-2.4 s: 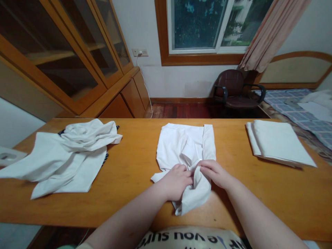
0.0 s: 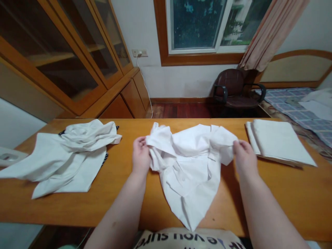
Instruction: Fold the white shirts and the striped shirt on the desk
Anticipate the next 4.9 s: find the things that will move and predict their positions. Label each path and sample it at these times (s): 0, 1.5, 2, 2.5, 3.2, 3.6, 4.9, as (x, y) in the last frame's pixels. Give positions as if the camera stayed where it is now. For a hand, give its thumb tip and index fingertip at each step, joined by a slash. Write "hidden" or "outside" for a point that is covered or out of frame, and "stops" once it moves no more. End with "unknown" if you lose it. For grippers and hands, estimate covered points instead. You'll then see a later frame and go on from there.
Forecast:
white shirt: (191, 165) (74, 148) (68, 147) (70, 149) stops
white shirt: (279, 141) (279, 141) (283, 139) (209, 141) (184, 149) stops
left hand: (148, 145)/(146, 139) (94, 152)/(69, 151) (94, 155)/(63, 157) (168, 151)/(169, 144) (193, 170)/(191, 156) (193, 172)/(189, 154) (184, 168)/(188, 159)

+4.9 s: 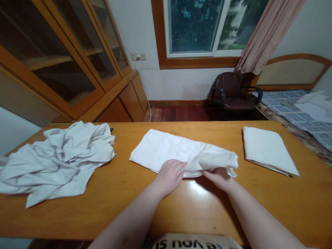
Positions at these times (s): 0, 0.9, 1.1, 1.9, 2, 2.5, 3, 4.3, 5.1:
white shirt: (183, 155) (189, 156) (189, 157) (195, 189) (195, 189) (194, 190) (199, 182) (195, 176) (177, 176)
left hand: (184, 174)/(188, 164) (185, 174)/(185, 173) (178, 163)/(178, 166) (168, 169)/(166, 172) (165, 174)/(175, 173) (171, 164)/(169, 164) (161, 150)/(166, 144) (186, 169)/(186, 160) (126, 151)/(121, 143)
right hand: (200, 169)/(196, 162) (205, 161)/(203, 159) (204, 159)/(206, 165) (229, 148)/(237, 135) (220, 153)/(224, 137) (207, 187)/(198, 160) (221, 157)/(223, 160) (194, 184)/(186, 166) (201, 165)/(197, 160)

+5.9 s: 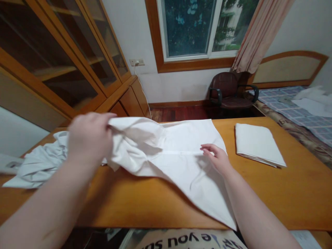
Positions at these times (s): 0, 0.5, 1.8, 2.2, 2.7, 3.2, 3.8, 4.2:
white shirt: (174, 152) hidden (85, 147) (86, 144) stops
white shirt: (258, 144) (258, 144) (258, 144) (258, 144) (234, 137) (181, 156) (187, 146) (186, 149)
right hand: (203, 151)/(200, 148) (204, 147)/(204, 145) (197, 153)/(195, 154) (230, 143)/(242, 140) (233, 142)/(232, 140) (198, 151)/(194, 148) (201, 147)/(195, 148) unknown

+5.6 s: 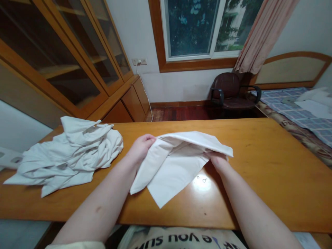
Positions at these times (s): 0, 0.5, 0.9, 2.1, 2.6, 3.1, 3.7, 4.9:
white shirt: (179, 159) (186, 180) (189, 179) (183, 168) (182, 168) (186, 172) (183, 168) (156, 154)
left hand: (156, 140)/(155, 142) (161, 164)/(161, 158) (179, 165)/(188, 157) (137, 153)/(134, 151) unknown

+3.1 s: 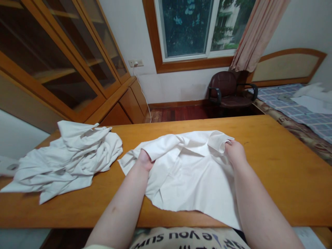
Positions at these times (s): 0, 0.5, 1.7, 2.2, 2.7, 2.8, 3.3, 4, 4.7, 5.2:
white shirt: (186, 172) (183, 168) (154, 155) (109, 154) (76, 153) (73, 155) (75, 151) (70, 152) stops
left hand: (152, 139)/(159, 138) (156, 147)/(156, 143) (174, 152)/(173, 146) unknown
right hand: (224, 143)/(222, 144) (225, 143)/(221, 140) (207, 145)/(204, 145) (204, 146)/(202, 147) (201, 147)/(201, 148) (201, 147)/(201, 148) (201, 146)/(201, 148) (202, 146)/(204, 151) (187, 150)/(187, 148) (185, 148)/(190, 135)

